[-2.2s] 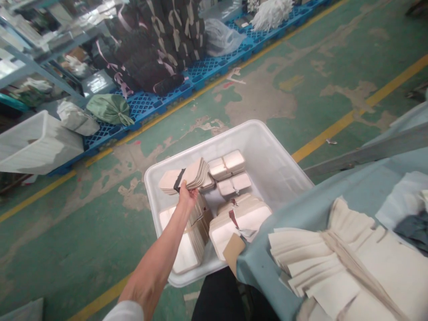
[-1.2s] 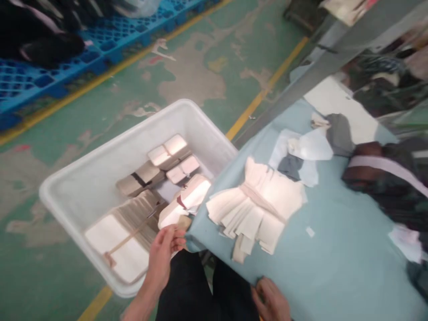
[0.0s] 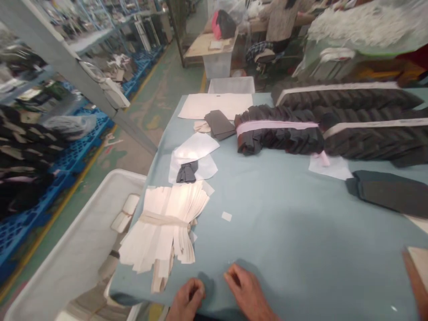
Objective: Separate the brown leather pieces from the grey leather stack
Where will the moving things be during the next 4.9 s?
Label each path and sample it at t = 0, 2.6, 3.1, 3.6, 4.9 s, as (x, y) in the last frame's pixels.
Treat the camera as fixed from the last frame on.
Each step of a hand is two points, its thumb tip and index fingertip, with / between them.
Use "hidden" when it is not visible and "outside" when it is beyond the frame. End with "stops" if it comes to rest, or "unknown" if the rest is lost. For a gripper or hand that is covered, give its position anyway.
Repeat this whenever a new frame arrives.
grey leather stack: (391, 192) (391, 192) (391, 192) (391, 192) (386, 183)
right hand: (225, 275)/(229, 286) (333, 243)/(326, 254) (351, 231)/(337, 240) (403, 190)/(374, 199) (401, 194)/(382, 200)

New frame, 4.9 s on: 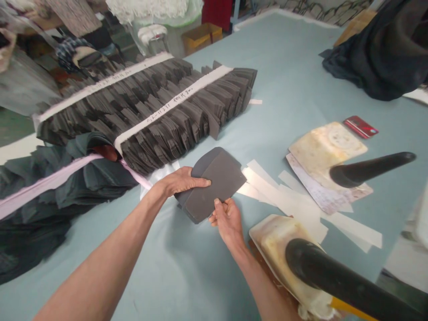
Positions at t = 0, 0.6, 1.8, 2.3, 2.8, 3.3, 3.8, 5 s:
grey leather stack: (210, 184) (183, 226) outside outside outside outside outside outside
left hand: (213, 185)/(206, 183) (167, 242)/(177, 224) outside outside outside outside outside outside
right hand: (216, 199)/(218, 204) (199, 238)/(203, 223) outside outside outside outside outside outside

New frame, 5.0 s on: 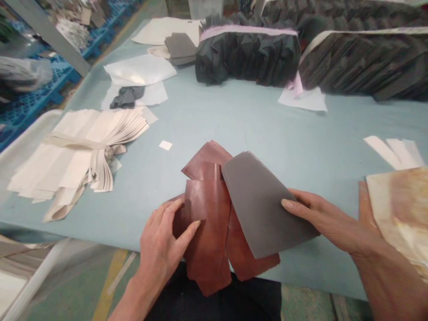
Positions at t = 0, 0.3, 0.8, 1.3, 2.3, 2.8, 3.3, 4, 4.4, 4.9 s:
grey leather stack: (267, 203) (277, 195) (279, 192) (294, 222) (306, 207) (317, 206) (318, 211) (315, 210) (310, 209) (311, 210)
brown leather piece with dark backing: (209, 227) (208, 227) (210, 224) (215, 228) (206, 211) (202, 191) (161, 161) (185, 169) (211, 164) (222, 179)
brown leather piece: (182, 218) (206, 254) stops
left hand: (196, 219)/(186, 201) (201, 206)/(186, 184) (218, 218)/(208, 191) (216, 215)/(213, 197) (221, 260)/(219, 236) (205, 216)/(207, 210) (162, 180)/(157, 185) (185, 195)/(193, 186) (199, 187)/(204, 185) (220, 174)/(219, 168)
right hand: (277, 201)/(268, 202) (288, 194)/(279, 196) (302, 193)/(286, 196) (330, 217)/(297, 216) (335, 216)/(315, 211) (345, 223)/(330, 225) (345, 226)/(334, 231) (341, 224)/(335, 231) (339, 220)/(325, 224) (338, 221)/(322, 221)

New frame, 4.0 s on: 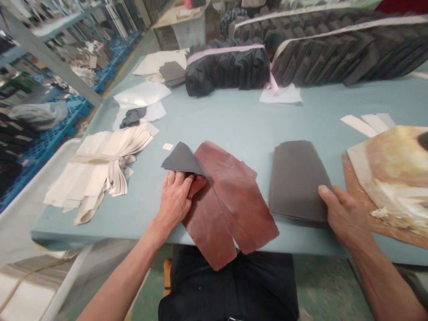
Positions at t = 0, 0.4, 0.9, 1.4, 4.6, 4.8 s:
grey leather stack: (300, 182) (297, 182) (298, 183) (295, 187) (283, 186) (270, 191)
brown leather piece with dark backing: (185, 166) (206, 157) (213, 163) (236, 130) (302, 202) (295, 229)
left hand: (188, 187)/(194, 180) (198, 176)/(203, 176) (210, 157)/(211, 156) (222, 125)/(228, 127) (239, 288)/(229, 260) (274, 287)/(256, 242)
right hand: (320, 186)/(321, 197) (318, 184)/(313, 193) (318, 185)/(311, 192) (314, 182)/(306, 190) (350, 208)/(318, 195) (332, 222)/(306, 207)

